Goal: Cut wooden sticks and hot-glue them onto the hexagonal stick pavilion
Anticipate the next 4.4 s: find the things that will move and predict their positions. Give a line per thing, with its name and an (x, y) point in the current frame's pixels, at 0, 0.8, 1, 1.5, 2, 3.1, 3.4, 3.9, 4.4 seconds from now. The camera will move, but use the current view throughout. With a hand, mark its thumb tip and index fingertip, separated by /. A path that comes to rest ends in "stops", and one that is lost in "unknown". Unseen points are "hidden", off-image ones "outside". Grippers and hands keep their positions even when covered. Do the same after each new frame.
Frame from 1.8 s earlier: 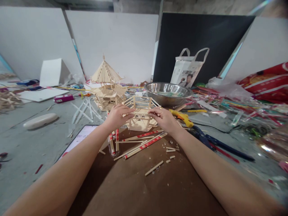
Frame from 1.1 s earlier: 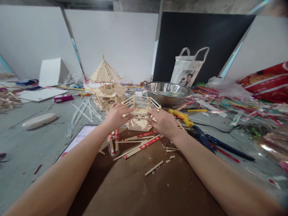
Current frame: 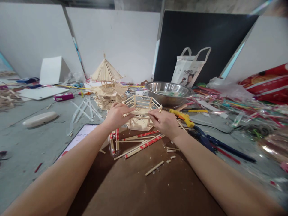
left hand: (134, 115)/(135, 110) (134, 115)/(135, 110) (134, 115)/(135, 110) (134, 115)/(136, 110) (131, 116)/(132, 109) (132, 115)/(134, 106) (138, 116)/(140, 107) (136, 110)/(135, 96) (124, 121)/(120, 112)
right hand: (151, 116)/(148, 113) (151, 117)/(147, 113) (150, 118)/(148, 113) (150, 117)/(149, 114) (150, 117)/(149, 113) (157, 116)/(151, 108) (158, 114)/(152, 110) (153, 114)/(151, 113) (152, 115)/(149, 110)

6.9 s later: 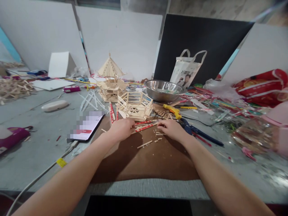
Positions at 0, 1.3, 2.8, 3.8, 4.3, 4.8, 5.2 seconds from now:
right hand: (159, 127)/(158, 128) (153, 128)/(150, 126) (177, 116)/(180, 116) (185, 114)/(186, 113) (173, 119)/(172, 120) (172, 113)/(173, 113) (175, 114)/(170, 111)

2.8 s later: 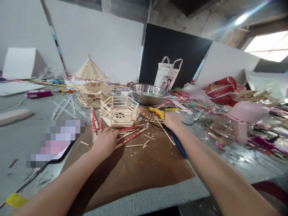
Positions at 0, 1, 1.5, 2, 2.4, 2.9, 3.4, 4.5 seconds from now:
right hand: (163, 119)/(165, 118) (169, 116)/(170, 114) (159, 121)/(158, 122) (157, 115)/(158, 116) (161, 116)/(156, 113) (158, 116)/(157, 115) (155, 121)/(156, 122) unknown

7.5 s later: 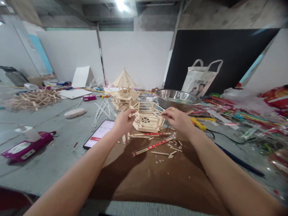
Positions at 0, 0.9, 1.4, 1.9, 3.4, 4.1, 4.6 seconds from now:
left hand: (134, 116)/(136, 113) (140, 116)/(141, 115) (141, 116)/(141, 116) (141, 116)/(142, 115) (140, 117)/(141, 115) (140, 116)/(141, 115) (141, 117)/(142, 113)

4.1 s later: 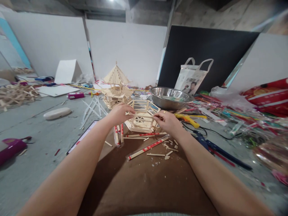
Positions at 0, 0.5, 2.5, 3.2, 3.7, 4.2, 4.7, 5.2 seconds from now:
dark blue cutting shears: (209, 145) (209, 145) (210, 152) (167, 140) (166, 145) stops
long bare wooden stick: (144, 116) (145, 116) (168, 123) (165, 120) (177, 129) (179, 131) (180, 131) (176, 132)
left hand: (134, 116)/(135, 115) (135, 117)/(136, 112) (152, 136)/(149, 143) (152, 133)/(152, 140) (159, 143)/(161, 150) (162, 144)/(159, 154) (161, 146)/(160, 153) (161, 148)/(161, 153)
right hand: (155, 118)/(153, 118) (155, 118)/(153, 118) (207, 154)/(212, 152) (173, 150)/(167, 135) (170, 154)/(166, 138) (170, 154)/(167, 139) (170, 155)/(168, 143) (171, 155)/(166, 139)

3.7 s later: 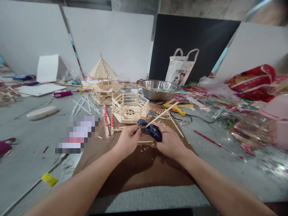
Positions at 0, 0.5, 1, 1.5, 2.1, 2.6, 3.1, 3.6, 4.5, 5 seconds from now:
dark blue cutting shears: (153, 131) (154, 132) (155, 133) (155, 132) (156, 134) (155, 133) (157, 135) (156, 133) (190, 137) (190, 137)
long bare wooden stick: (161, 115) (162, 116) (163, 117) (160, 119) (164, 120) (162, 119) (164, 121) (163, 120) (152, 130) (155, 129)
left hand: (145, 129)/(147, 136) (147, 130)/(145, 139) (147, 132)/(146, 139) (147, 134)/(148, 138) (151, 134)/(152, 140) (148, 134)/(151, 136) (150, 136)/(153, 140) (151, 135)/(148, 142) (143, 134)/(141, 138) (145, 138)/(143, 140)
right hand: (156, 139)/(152, 125) (156, 139)/(153, 127) (157, 140)/(155, 130) (158, 139)/(154, 126) (158, 141)/(155, 130) (158, 140)/(155, 127) (158, 142)/(155, 131) (158, 140)/(154, 128) (159, 130)/(154, 123) (152, 137)/(151, 136)

